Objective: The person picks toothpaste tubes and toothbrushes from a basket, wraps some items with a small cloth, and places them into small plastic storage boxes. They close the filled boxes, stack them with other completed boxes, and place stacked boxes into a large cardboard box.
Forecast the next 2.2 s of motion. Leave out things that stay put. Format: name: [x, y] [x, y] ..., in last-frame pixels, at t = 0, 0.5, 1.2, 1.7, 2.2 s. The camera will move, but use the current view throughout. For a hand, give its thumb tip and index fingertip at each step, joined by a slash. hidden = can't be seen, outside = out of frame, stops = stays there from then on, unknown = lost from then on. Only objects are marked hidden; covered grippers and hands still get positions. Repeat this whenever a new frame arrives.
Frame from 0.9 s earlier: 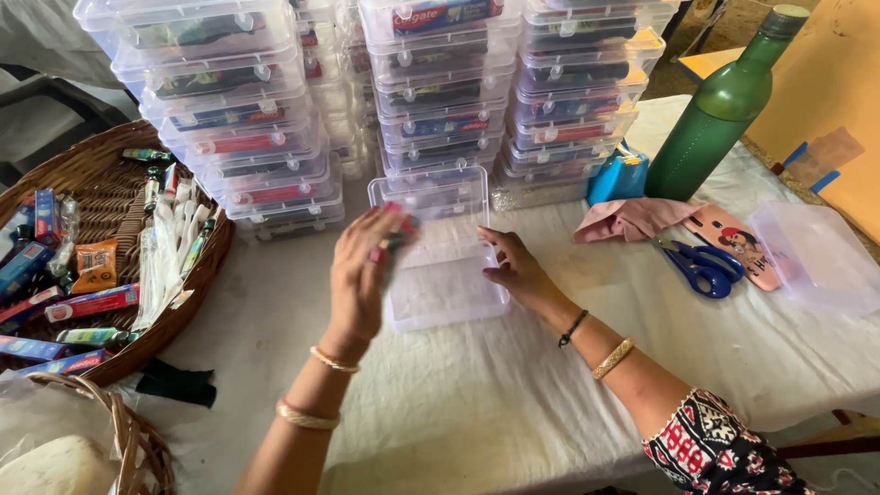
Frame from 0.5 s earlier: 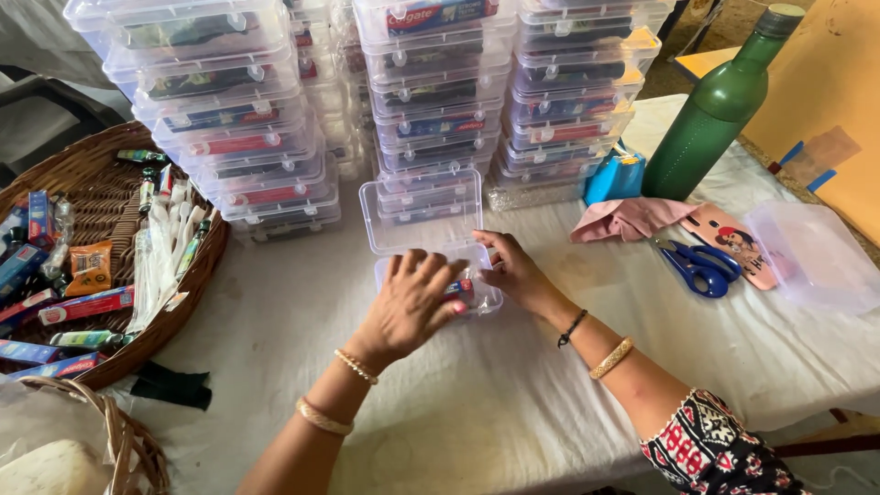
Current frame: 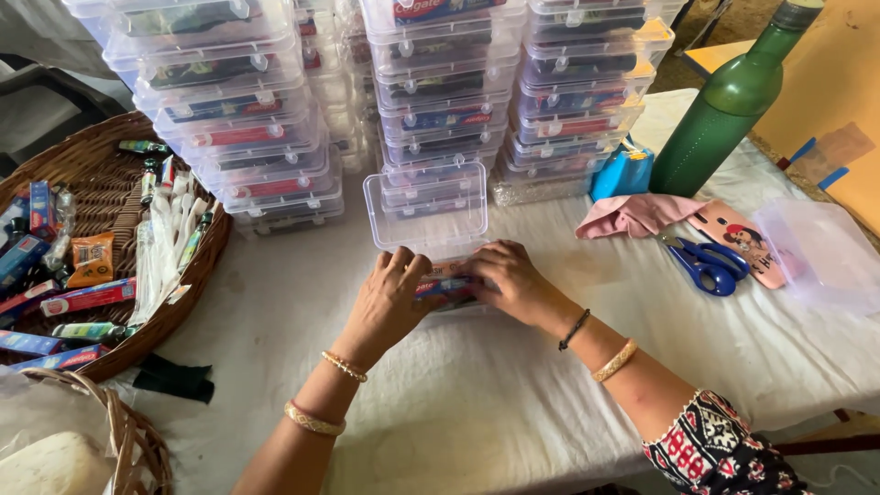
left hand: [438, 300]/[431, 271] [466, 327]/[461, 297] [449, 313]/[446, 299] [420, 300]/[417, 273] [434, 312]/[431, 304]
right hand: [471, 289]/[458, 270] [474, 286]/[480, 273] [472, 295]/[472, 271] [478, 291]/[479, 277] [476, 297]/[482, 288]

